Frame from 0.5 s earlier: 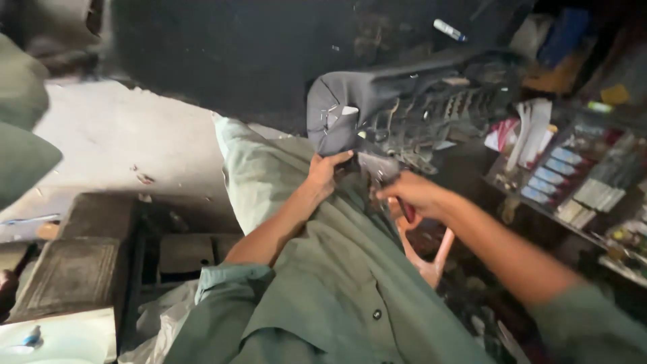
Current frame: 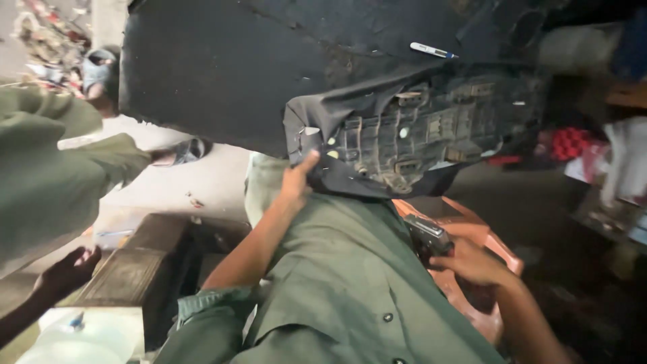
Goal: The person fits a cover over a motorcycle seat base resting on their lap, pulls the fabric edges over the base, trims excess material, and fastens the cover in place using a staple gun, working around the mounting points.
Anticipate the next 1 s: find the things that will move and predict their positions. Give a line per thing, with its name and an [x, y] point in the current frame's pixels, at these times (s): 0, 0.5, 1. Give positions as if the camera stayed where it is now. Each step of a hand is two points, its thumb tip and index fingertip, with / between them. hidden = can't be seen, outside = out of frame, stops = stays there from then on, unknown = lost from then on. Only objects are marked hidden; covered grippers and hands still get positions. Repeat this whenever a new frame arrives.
motorcycle seat with black cover: [409, 129] [480, 123] [496, 102]
metal staple gun with red handle: [430, 238] [565, 204] [576, 79]
left hand: [315, 154]/[308, 157] [357, 112]/[333, 101] [404, 63]/[387, 48]
right hand: [433, 263]/[432, 247] [570, 212]/[557, 212] [586, 110]/[575, 91]

